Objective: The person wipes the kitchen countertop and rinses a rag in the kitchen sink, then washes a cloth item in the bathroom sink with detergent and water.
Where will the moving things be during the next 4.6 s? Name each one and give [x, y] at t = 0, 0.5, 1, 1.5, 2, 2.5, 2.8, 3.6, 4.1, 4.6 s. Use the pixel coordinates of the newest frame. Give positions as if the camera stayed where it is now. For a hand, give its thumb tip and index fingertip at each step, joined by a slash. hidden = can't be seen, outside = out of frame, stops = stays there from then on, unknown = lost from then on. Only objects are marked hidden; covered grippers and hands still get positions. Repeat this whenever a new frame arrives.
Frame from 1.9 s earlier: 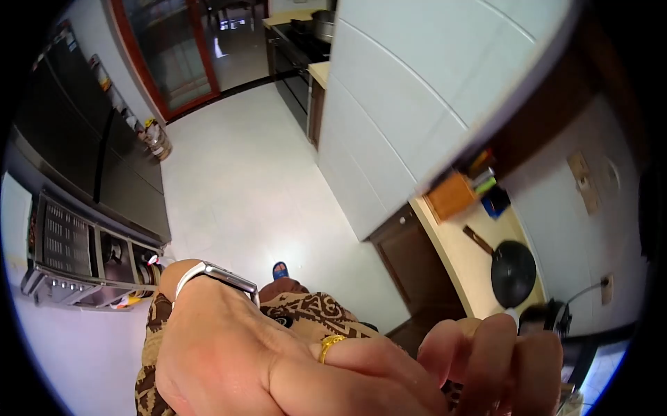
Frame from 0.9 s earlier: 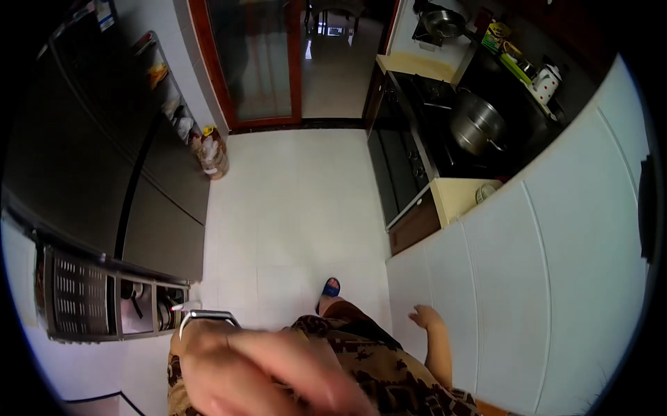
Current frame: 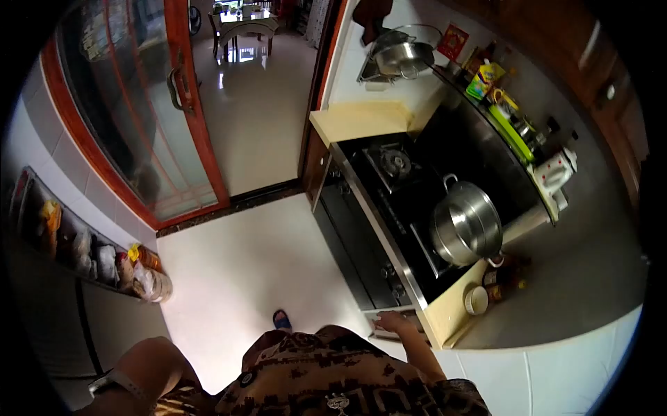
right hand: [377, 322]/[380, 315] [333, 229]/[337, 226] [293, 143]/[295, 143] [275, 105]/[275, 105] [267, 91]/[267, 93] [290, 75]/[292, 77] [301, 109]/[304, 114] [328, 86]/[328, 89] [335, 34]/[335, 36] [326, 30]/[328, 33]

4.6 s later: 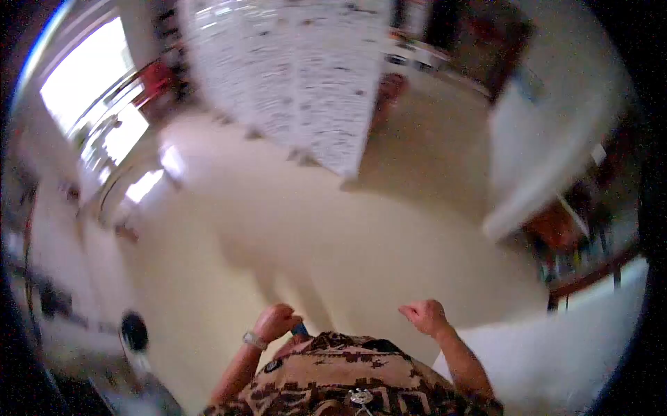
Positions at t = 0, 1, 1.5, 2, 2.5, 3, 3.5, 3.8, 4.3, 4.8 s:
plaid cloth with ruffled trim: hidden [578, 198] [578, 198] [578, 198] [578, 198] [578, 198] [578, 198] [578, 198] [577, 197] [558, 200]
left hand: [299, 319]/[286, 320] [339, 272]/[337, 268] [444, 215]/[440, 211] [494, 224]/[488, 222] [530, 221]/[524, 219] [579, 173]/[580, 161] [575, 153]/[576, 142] [577, 147]/[579, 140] [575, 191]/[572, 187] [561, 185]/[561, 188]
right hand: [401, 310]/[409, 314] [434, 360]/[436, 355] [512, 292]/[512, 292] [518, 290]/[519, 291] [550, 274]/[549, 274] [563, 265]/[561, 266] [576, 242]/[575, 243] [582, 230]/[581, 229] [588, 198]/[591, 199] [582, 179]/[583, 174]

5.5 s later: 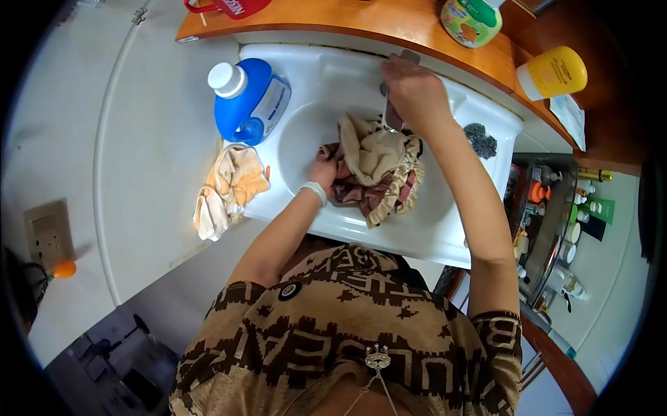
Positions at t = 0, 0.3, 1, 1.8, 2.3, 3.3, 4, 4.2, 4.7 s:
plaid cloth with ruffled trim: [375, 168] [377, 166] [400, 169] [374, 172] [372, 175] [363, 160] [360, 159] [369, 165] [378, 171]
left hand: [340, 151]/[342, 148] [354, 142]/[355, 134] [356, 154]/[347, 136] [307, 184]/[311, 169] [295, 158]/[292, 153] [357, 167]/[356, 142] [342, 163]/[328, 133] [339, 150]/[335, 126] [369, 134]/[346, 113]
right hand: [398, 95]/[389, 74] [385, 162]/[397, 144] [454, 149]/[439, 146] [447, 190]/[443, 191] [458, 194]/[462, 176] [383, 168]/[394, 142] [384, 159]/[407, 146] [408, 158]/[414, 147] [408, 144]/[418, 144]

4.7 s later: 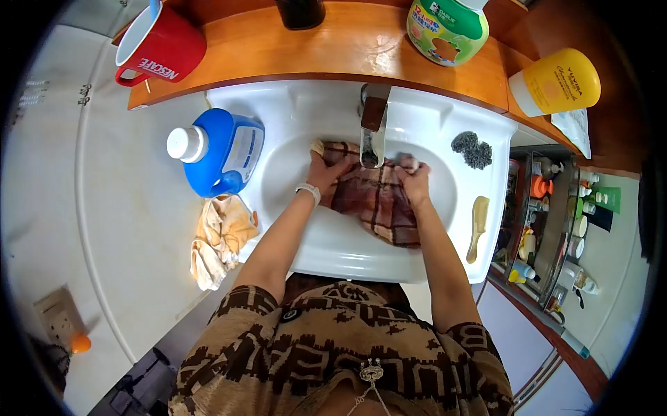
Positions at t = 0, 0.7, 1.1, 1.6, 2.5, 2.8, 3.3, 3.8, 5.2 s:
plaid cloth with ruffled trim: [370, 196] [370, 191] [375, 189] [359, 192] [360, 205] [353, 189] [346, 197] [340, 198] [367, 196]
left hand: [352, 165]/[326, 142] [349, 176]/[338, 166] [334, 179]/[317, 157] [348, 160]/[370, 167] [361, 173]/[358, 161] [329, 147]/[334, 146] [303, 167]/[307, 155] [297, 200]/[295, 190] [340, 195]/[338, 161]
right hand: [396, 166]/[408, 163] [378, 174]/[381, 165] [422, 158]/[416, 154] [341, 175]/[357, 165] [364, 175]/[371, 163] [371, 181]/[373, 167] [385, 214]/[390, 204] [385, 236]/[372, 210] [384, 192]/[401, 164]

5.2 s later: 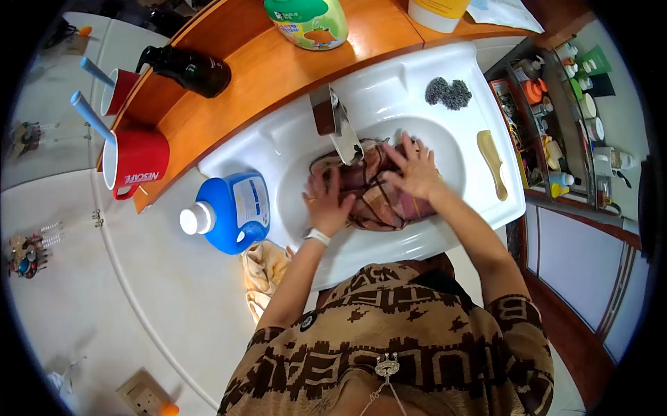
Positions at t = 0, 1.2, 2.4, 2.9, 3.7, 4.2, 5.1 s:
plaid cloth with ruffled trim: [373, 187] [399, 175] [373, 179] [378, 181] [409, 169] [338, 205] [320, 179]
left hand: [350, 198]/[333, 170] [363, 199]/[360, 178] [362, 156]/[355, 154] [364, 195]/[357, 180] [295, 238]/[288, 224] [288, 241]/[278, 226] [281, 242]/[272, 228]
right hand: [385, 176]/[388, 143] [375, 190]/[376, 169] [365, 149]/[368, 142] [371, 189]/[370, 168] [441, 178]/[442, 167] [338, 227]/[342, 226] [293, 183]/[302, 168]

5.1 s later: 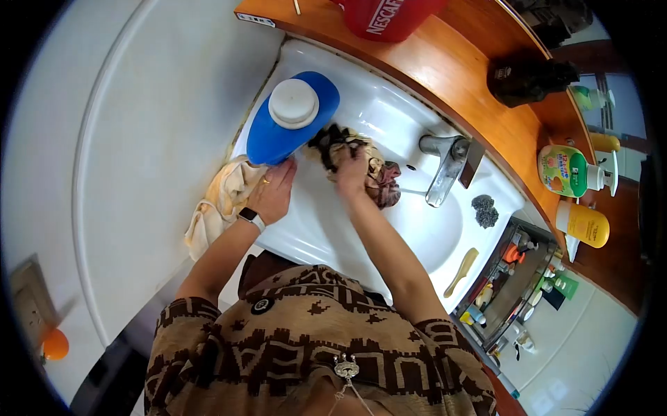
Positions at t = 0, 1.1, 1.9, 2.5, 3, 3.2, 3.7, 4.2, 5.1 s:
plaid cloth with ruffled trim: [362, 166] [378, 221] [386, 189] [379, 196] [375, 217] [373, 207] [387, 223] [377, 223] [385, 196]
left hand: [289, 186]/[295, 166] [262, 189]/[271, 169] [335, 202]/[334, 179] [385, 191]/[388, 176] [378, 211]/[375, 191] [379, 201]/[377, 182] [385, 224]/[381, 216] [385, 230]/[381, 223] [392, 196]/[398, 180]
right hand: [341, 147]/[354, 142] [343, 246]/[350, 234] [441, 207]/[427, 208] [390, 192]/[396, 182] [385, 211]/[388, 208] [387, 198]/[390, 196] [404, 208]/[400, 215] [384, 186]/[394, 187] [398, 193]/[406, 181]

